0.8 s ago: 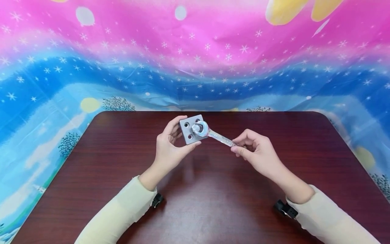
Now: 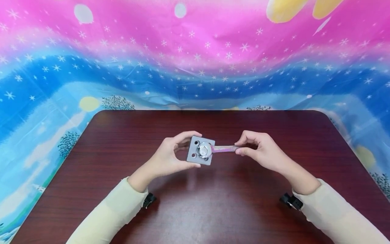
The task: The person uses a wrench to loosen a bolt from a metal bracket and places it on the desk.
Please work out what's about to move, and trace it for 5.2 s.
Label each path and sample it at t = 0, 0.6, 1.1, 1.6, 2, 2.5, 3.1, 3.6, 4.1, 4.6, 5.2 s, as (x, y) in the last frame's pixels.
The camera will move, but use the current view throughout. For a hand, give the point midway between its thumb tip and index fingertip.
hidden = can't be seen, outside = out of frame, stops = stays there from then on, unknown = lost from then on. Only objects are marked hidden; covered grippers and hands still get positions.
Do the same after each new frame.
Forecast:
silver combination wrench: (234, 148) (233, 152) (229, 152) (231, 150) (238, 143) (258, 139) (258, 137) (254, 138) (254, 138) (257, 139) (257, 139)
square metal bracket with holes: (200, 150) (205, 176) (205, 183) (205, 178) (200, 172) (195, 161) (195, 150) (199, 144) (204, 141) (210, 141) (212, 147)
silver hex bolt: (204, 151) (208, 177) (208, 183) (208, 179) (203, 172) (199, 161) (199, 149) (203, 143) (206, 141) (208, 142) (208, 150)
left hand: (202, 152) (208, 177) (208, 184) (208, 180) (203, 171) (199, 162) (199, 150) (201, 143) (207, 139) (214, 138) (217, 146)
right hand: (238, 151) (235, 155) (231, 156) (233, 154) (241, 146) (258, 141) (258, 138) (257, 139) (256, 139) (243, 133) (227, 139)

